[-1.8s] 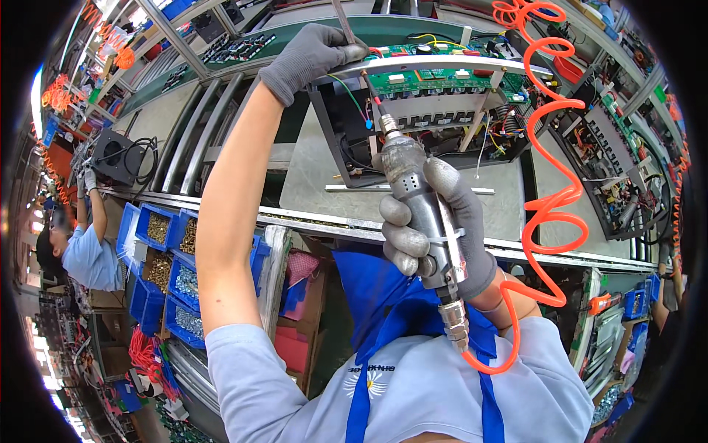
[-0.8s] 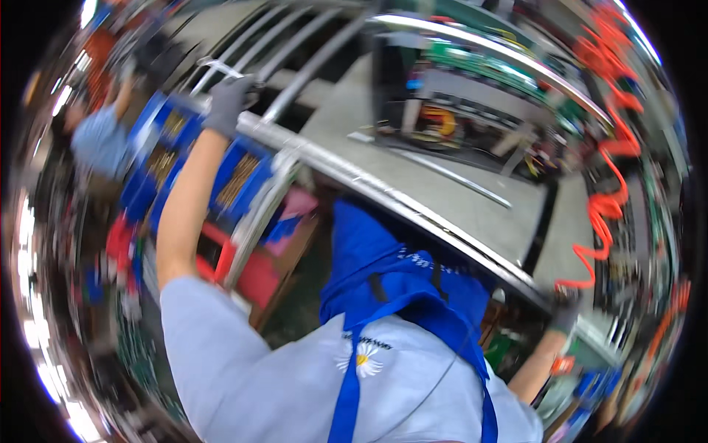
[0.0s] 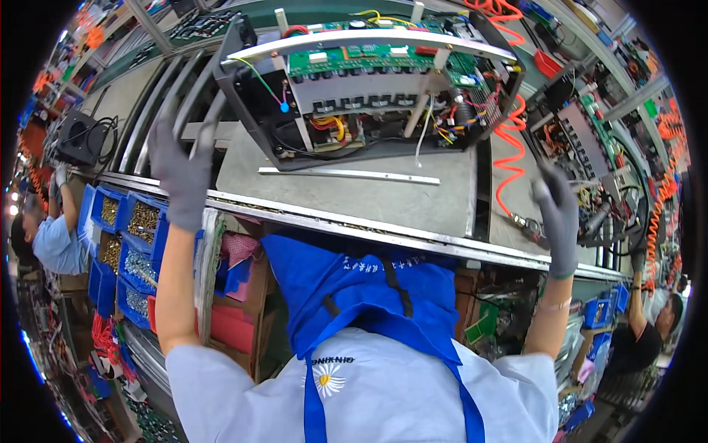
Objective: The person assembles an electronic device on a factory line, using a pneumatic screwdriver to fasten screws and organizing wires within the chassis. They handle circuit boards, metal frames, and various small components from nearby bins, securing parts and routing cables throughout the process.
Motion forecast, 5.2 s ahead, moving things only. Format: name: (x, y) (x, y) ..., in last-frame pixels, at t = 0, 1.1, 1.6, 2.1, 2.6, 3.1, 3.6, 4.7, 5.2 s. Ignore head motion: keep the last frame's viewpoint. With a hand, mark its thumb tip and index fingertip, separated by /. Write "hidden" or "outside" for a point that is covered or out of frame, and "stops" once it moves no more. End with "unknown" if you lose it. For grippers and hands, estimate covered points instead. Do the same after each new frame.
open welder chassis with circuit boards: (365, 94) (373, 91) (371, 67) (386, 79) (372, 82) (369, 111) (353, 99) (308, 80) (320, 92)
long silver metal strip: (348, 174) (348, 174) (326, 196) (326, 206) (303, 268) (167, 172) (216, 83) (176, 113) (175, 122)
left hand: (212, 125)/(174, 102) (303, 115)/(293, 103) (323, 182)/(319, 176) (320, 202)/(321, 196) (272, 293)/(268, 288) (280, 222)/(241, 202) (263, 161)/(238, 144) (217, 148)/(186, 133) (206, 145)/(178, 137)
right hand: (538, 183)/(543, 165) (486, 34)/(478, 28) (496, 42)/(476, 43) (501, 49)/(487, 49) (495, 64)/(479, 61) (458, 164)/(443, 148) (383, 206)/(395, 193) (437, 48)/(445, 48) (458, 78)/(469, 84)

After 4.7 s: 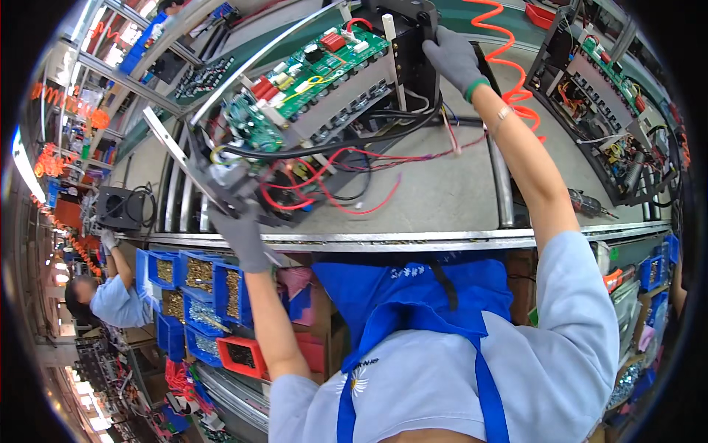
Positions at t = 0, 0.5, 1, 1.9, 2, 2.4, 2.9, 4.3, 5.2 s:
open welder chassis with circuit boards: (315, 111) (330, 119) (335, 128) (341, 122) stops
long silver metal strip: (201, 183) (203, 185) (347, 259) (388, 209) stops
pair of thick black cables: (393, 114) (393, 114) (393, 114) (418, 142) (425, 151) (404, 161) (364, 165) (372, 118) (358, 106)
left hand: (249, 200)/(218, 192) (239, 199)/(211, 197) (340, 272)/(334, 255) (387, 141)/(402, 141) (391, 139)/(406, 138) (338, 151)/(348, 142) (353, 202)/(318, 175) (278, 77)/(276, 60) (272, 98)/(269, 83)
right hand: (423, 44)/(432, 40) (454, 69)/(468, 70) (461, 70)/(469, 64) (418, 213)/(412, 179) (417, 218)/(410, 188) (421, 180)/(416, 169) (391, 171)/(382, 141) (288, 86)/(309, 80) (282, 89)/(284, 78)

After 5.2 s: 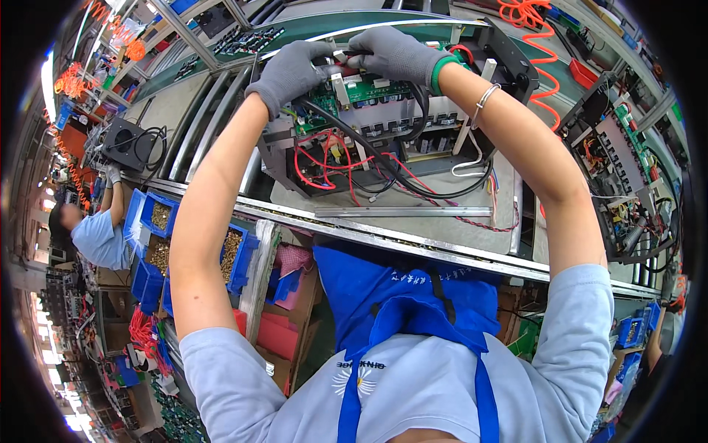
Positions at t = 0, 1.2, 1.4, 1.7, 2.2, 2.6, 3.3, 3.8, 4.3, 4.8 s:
pair of thick black cables: (420, 102) (420, 103) (417, 101) (413, 102) (409, 90) (402, 89) (396, 95) stops
bunch of red wires: (326, 164) (326, 164) (326, 164) (326, 164) (326, 164) (326, 164) (326, 164) (326, 164) (338, 164) (319, 226)
left hand: (338, 68)/(337, 54) (344, 71)/(346, 61) (341, 70)/(345, 61) (336, 69)/(341, 59) (340, 71)/(342, 62) (335, 72)/(332, 62) (225, 36)/(226, 45) (295, 182)/(296, 174) (307, 140)/(310, 147) (297, 204)/(306, 228)
right hand: (352, 63)/(354, 55) (361, 63)/(361, 59) (361, 66)/(361, 60) (352, 67)/(351, 61) (350, 65)/(342, 58) (348, 68)/(344, 63) (348, 84)/(339, 65) (469, 246)/(468, 236) (426, 252)/(422, 242) (423, 167)/(421, 157)

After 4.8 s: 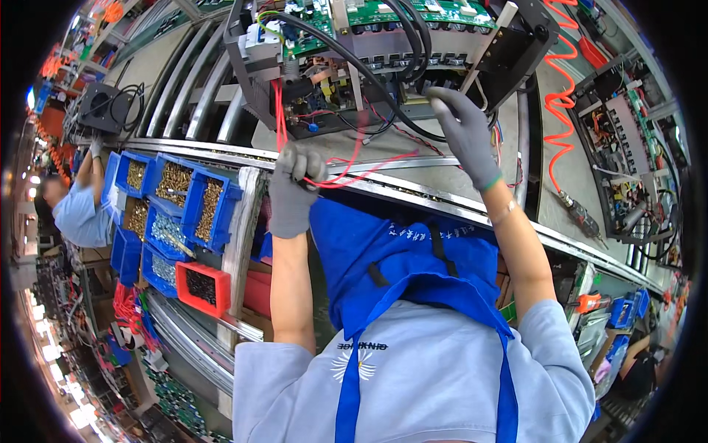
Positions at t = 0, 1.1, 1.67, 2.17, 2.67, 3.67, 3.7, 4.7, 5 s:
bunch of red wires: (310, 172) (320, 143) (319, 140) (321, 141) (322, 132) stops
twisted red and black wire: hidden (462, 166) (463, 165) (438, 93) (450, 32) (508, 95) (509, 88) (478, 58) (480, 61)
left hand: (284, 147)/(294, 175) (389, 141)/(375, 125) (399, 145)/(386, 128) (399, 144)/(385, 128) (404, 146)/(387, 125) (504, 80)/(497, 67) (504, 76)/(498, 67) (387, 157)/(385, 146) (389, 164)/(388, 154)
right hand: (430, 110)/(427, 100) (388, 104)/(392, 112) (410, 97)/(406, 105) (438, 110)/(447, 95) (535, 15)/(542, 23) (530, 91)/(507, 27) (519, 96)/(497, 24) outside/(500, 2) outside

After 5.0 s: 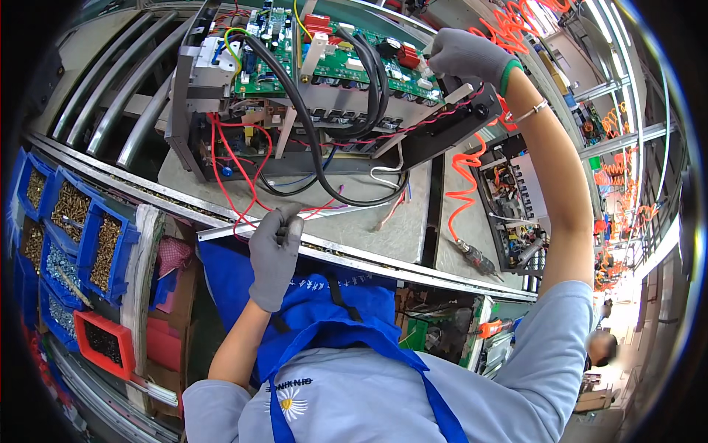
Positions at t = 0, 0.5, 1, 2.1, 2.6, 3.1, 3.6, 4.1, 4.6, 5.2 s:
twisted red and black wire: (412, 127) (415, 136) (452, 141) stops
white sleeved cable with connector: (385, 172) (385, 172) (374, 165) (368, 172) (373, 166) (340, 155) (286, 59) (269, 53) (265, 52) (261, 58)
left hand: (299, 220)/(297, 208) (317, 223)/(314, 209) (282, 252)/(279, 240) (349, 250)/(350, 220) (299, 200)/(286, 181) (305, 161)/(289, 129) (215, 103)/(245, 118) (238, 94)/(255, 104) (241, 98)/(255, 103) (245, 99)/(256, 106)
right hand: (433, 66)/(442, 65) (418, 63)/(434, 65) (370, 182)/(376, 176) (436, 179)/(428, 169) (316, 212)/(307, 198) (337, 168)/(334, 154) (281, 51)/(297, 47) (247, 52)/(269, 45) (247, 47)/(273, 41) (249, 57)/(258, 51)

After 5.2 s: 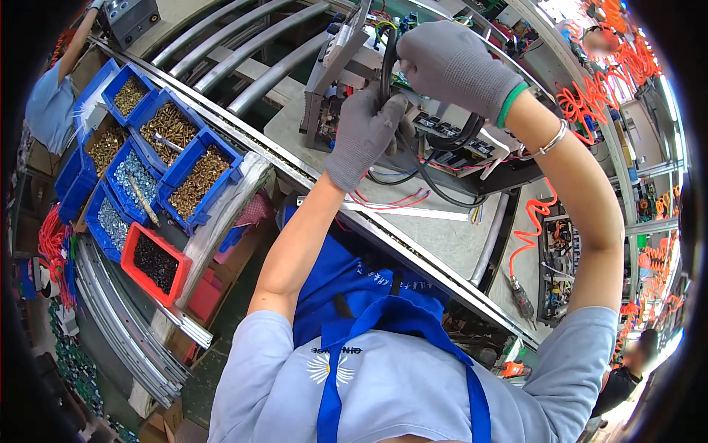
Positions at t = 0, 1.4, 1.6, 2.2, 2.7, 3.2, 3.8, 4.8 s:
long silver metal strip: (385, 209) (385, 209) (385, 209) (385, 209) (385, 209) (385, 209) (389, 217) (514, 278)
bunch of red wires: (382, 203) (382, 203) (382, 203) (382, 203) (382, 203) (382, 203) (382, 203) (442, 176)
white sleeved cable with connector: (407, 66) (462, 123) (418, 116) (525, 111) (528, 116) (530, 140) (525, 172) (525, 172)
left hand: (404, 97)/(406, 106) (427, 56)/(424, 46) (421, 68)/(419, 58) (539, 121)/(557, 119) (556, 140)/(552, 131) (528, 176)/(551, 160) (352, 217)/(354, 194) (447, 182)/(449, 185)
right hand: (415, 65)/(420, 63) (485, 90)/(464, 93) (442, 155)/(439, 166) (554, 139)/(561, 132) (559, 143)/(554, 140) (523, 201)/(531, 191) (415, 223)/(417, 213) (519, 323)/(512, 317)

